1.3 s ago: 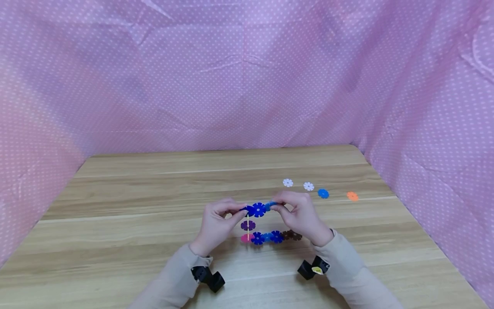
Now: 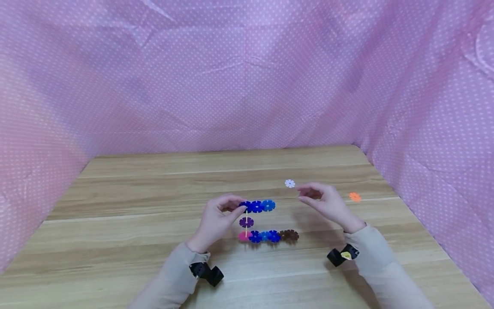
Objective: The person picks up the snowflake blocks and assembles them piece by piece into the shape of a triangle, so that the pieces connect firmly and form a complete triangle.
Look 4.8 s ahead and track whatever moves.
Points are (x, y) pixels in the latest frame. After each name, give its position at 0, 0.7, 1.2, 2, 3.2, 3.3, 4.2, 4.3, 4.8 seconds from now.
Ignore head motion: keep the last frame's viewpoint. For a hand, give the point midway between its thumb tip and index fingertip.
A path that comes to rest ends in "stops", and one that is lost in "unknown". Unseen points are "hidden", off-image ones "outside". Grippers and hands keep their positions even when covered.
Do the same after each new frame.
light blue snowflake block: hidden (325, 195) (325, 194) (316, 194) (280, 198) (279, 199) (281, 204) stops
right hand: (298, 196) (323, 189) (322, 194) (311, 196) (280, 200) (279, 200) (283, 206) stops

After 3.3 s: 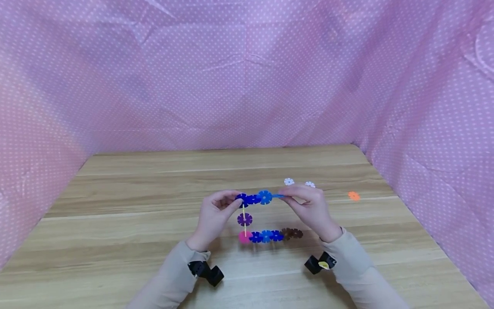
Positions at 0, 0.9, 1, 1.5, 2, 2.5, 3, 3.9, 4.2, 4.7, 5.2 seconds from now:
multicolored snowflake block assembly: (245, 220) (246, 225) (247, 225) (248, 227) (245, 225) (241, 233) (239, 232) stops
light blue snowflake block: (265, 197) (267, 202) (267, 202) (267, 203) (265, 203) (256, 210) (254, 209) (252, 209) stops
light blue snowflake block: (279, 197) (280, 201) (280, 201) (279, 203) (277, 203) (266, 209) stops
orange snowflake block: (354, 196) (354, 196) (354, 196) (354, 196) (354, 196) (354, 196) (354, 196) (353, 193) (351, 194) (326, 196) (298, 199)
left hand: (239, 199) (242, 202) (242, 202) (242, 205) (242, 203) (256, 209) stops
right hand: (279, 198) (282, 203) (282, 203) (283, 206) (279, 204) (268, 213) (286, 198) (352, 194) (348, 196) (324, 199) (296, 202)

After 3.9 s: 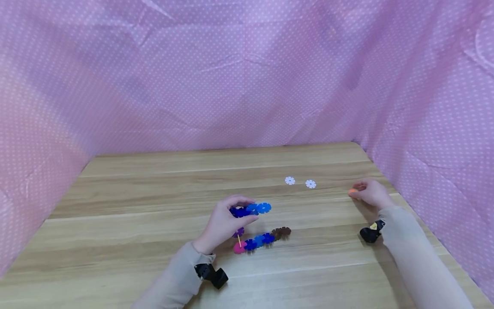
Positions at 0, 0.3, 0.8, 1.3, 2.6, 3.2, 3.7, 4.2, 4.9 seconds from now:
orange snowflake block: (354, 191) (351, 192) (326, 195) (299, 197) (275, 205) stops
right hand: (353, 192) (349, 194) (324, 197) (297, 201) (272, 207) (271, 209) (269, 207) (283, 197) (302, 181)

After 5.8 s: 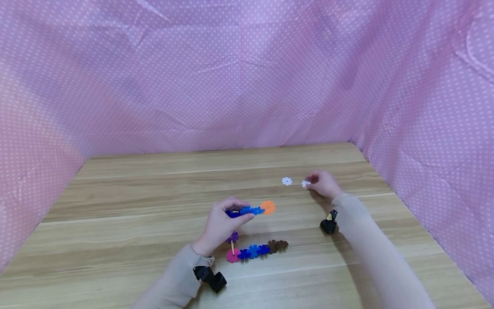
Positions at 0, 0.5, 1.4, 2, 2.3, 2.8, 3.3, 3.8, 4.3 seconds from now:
white snowflake block: (306, 184) (302, 185) (280, 197) (278, 202) stops
right hand: (305, 184) (300, 188) (279, 200) (280, 203) (280, 204) (281, 205) (282, 207) (280, 210) (277, 208)

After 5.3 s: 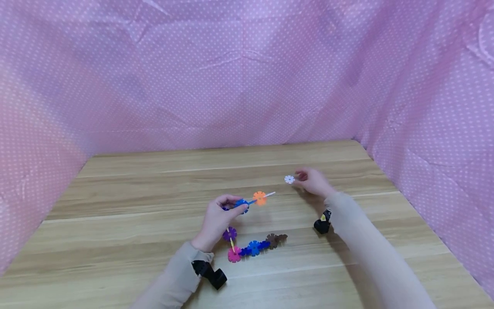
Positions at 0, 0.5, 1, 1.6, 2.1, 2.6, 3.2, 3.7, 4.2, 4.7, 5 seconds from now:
multicolored snowflake block assembly: (230, 234) (230, 234) (234, 229) (260, 239) (265, 259) (258, 264) (258, 265) (257, 265) (256, 269) (255, 270) (253, 280)
light blue snowflake block: (242, 205) (239, 204) (235, 201) (250, 214) (246, 237) (241, 240) (242, 242) (242, 242) (241, 245) stops
light blue snowflake block: (251, 202) (248, 201) (241, 195) (253, 207) (247, 228) (244, 232) (244, 233) (245, 232) (244, 235) (244, 236) (246, 239)
orange snowflake block: (260, 198) (257, 197) (247, 189) (256, 200) (248, 220) (247, 224) (249, 225) (249, 225) (248, 227) (248, 227) (252, 230)
white snowflake block: (270, 194) (266, 192) (253, 183) (260, 191) (247, 209) (248, 212) (251, 214) (250, 215) (250, 217) (250, 217) (254, 221)
white snowflake block: (289, 179) (290, 180) (285, 190) (281, 190) (268, 201) (258, 205) (258, 207) (256, 208) (256, 211) stops
left hand: (243, 204) (240, 203) (230, 197) (248, 212) (243, 214) (247, 217) (250, 219) (249, 219) (249, 222) (250, 222) (253, 224)
right hand: (293, 178) (288, 184) (282, 193) (278, 194) (268, 204) (256, 207) (254, 206) (253, 208) stops

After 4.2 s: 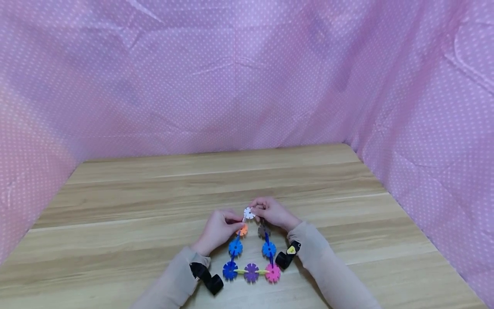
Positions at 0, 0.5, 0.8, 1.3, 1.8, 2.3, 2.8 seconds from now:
multicolored snowflake block assembly: (251, 272) (249, 273) (247, 283) (248, 266) (247, 261) (252, 263) (251, 266)
light blue snowflake block: (235, 248) (235, 248) (237, 251) (233, 239) (231, 238) (233, 244) (235, 244)
light blue snowflake block: (239, 239) (238, 239) (240, 242) (235, 230) (233, 229) (234, 234) (236, 234)
orange snowflake block: (242, 230) (242, 230) (246, 233) (238, 222) (236, 222) (235, 225) (238, 225)
white snowflake block: (244, 220) (244, 220) (248, 224) (239, 213) (236, 213) (236, 216) (241, 216)
white snowflake block: (249, 213) (250, 212) (252, 215) (241, 204) (238, 205) (239, 208) (245, 208)
left hand: (243, 225) (244, 225) (247, 227) (238, 217) (233, 214) (235, 212) (241, 211)
right hand: (247, 213) (248, 213) (248, 214) (258, 199) (259, 217) (254, 215) (248, 220)

